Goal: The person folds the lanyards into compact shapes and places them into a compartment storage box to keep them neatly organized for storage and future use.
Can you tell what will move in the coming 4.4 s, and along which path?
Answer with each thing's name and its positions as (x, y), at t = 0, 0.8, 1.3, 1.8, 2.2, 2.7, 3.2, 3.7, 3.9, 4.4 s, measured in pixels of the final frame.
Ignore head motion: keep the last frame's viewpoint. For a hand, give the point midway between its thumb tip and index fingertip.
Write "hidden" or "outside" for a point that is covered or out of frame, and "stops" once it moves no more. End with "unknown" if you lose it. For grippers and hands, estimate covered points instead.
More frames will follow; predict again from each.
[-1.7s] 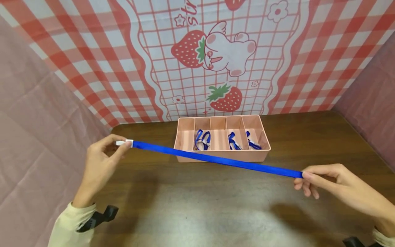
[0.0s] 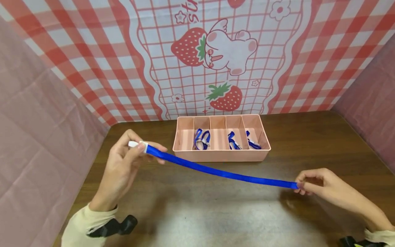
blue lanyard with white clip: (217, 172) (219, 196) (240, 202) (221, 171) (216, 172) (210, 173) (198, 176) (192, 180) (192, 182) (198, 185)
left hand: (150, 145) (208, 173) (193, 162) (174, 158) (160, 161) (143, 162) (118, 163) (108, 174) (110, 175) (117, 172)
right hand: (300, 185) (212, 179) (214, 179) (237, 178) (251, 181) (272, 185) (289, 188) (287, 185) (286, 185) (290, 184)

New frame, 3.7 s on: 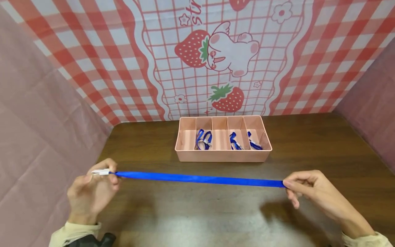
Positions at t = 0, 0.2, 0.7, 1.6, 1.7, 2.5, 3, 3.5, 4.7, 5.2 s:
blue lanyard with white clip: (194, 179) (195, 181) (200, 183) (203, 188) (203, 191) (206, 196) (205, 200) (205, 196) (217, 169) (219, 175)
left hand: (112, 172) (115, 172) (121, 169) (151, 171) (158, 175) (215, 184) (219, 185) (220, 181) (220, 172) (220, 176)
right hand: (288, 185) (287, 185) (291, 184) (273, 182) (269, 182) (228, 179) (225, 173) (220, 173) (223, 167) (224, 171)

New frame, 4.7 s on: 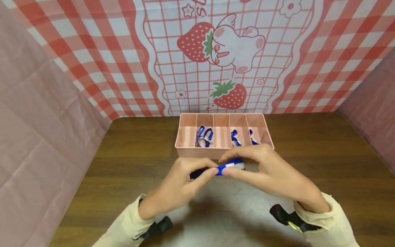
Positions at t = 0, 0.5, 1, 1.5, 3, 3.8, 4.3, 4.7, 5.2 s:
blue lanyard with white clip: (220, 169) (222, 175) (221, 179) (222, 183) (221, 193) (224, 215) (219, 203) (218, 199) (222, 193)
left hand: (223, 172) (223, 176) (221, 182) (214, 187) (189, 208) (189, 243) (185, 219) (189, 208) (212, 198)
right hand: (227, 167) (228, 172) (231, 180) (237, 182) (261, 179) (257, 191) (263, 192) (257, 190) (243, 188)

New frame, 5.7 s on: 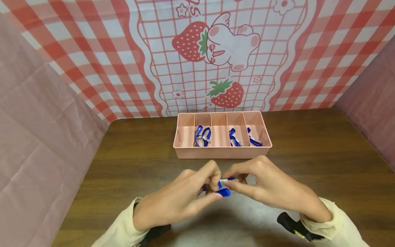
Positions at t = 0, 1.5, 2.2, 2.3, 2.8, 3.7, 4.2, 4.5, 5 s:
blue lanyard with white clip: (224, 189) (219, 177) (222, 177) (224, 177) (229, 171) (228, 182) (221, 180) (220, 178) (219, 187)
left hand: (222, 190) (216, 179) (214, 179) (215, 179) (218, 173) (227, 186) (221, 183) (216, 180) (212, 194)
right hand: (226, 183) (238, 174) (242, 173) (244, 172) (247, 169) (233, 182) (232, 181) (235, 177) (240, 181)

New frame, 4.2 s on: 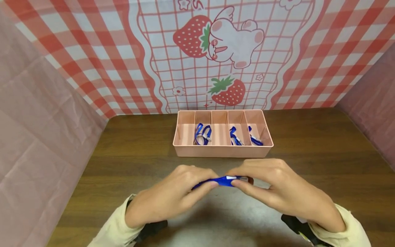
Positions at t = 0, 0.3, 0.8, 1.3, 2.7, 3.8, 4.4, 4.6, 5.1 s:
blue lanyard with white clip: (223, 181) (222, 179) (221, 188) (225, 198) (222, 180) (223, 186) (221, 164) (215, 155) (189, 132)
left hand: (223, 184) (218, 181) (214, 195) (214, 215) (225, 176) (216, 191) (212, 167) (203, 161) (196, 165)
right hand: (234, 182) (238, 178) (242, 182) (242, 192) (228, 179) (228, 189) (227, 165) (221, 155) (197, 130)

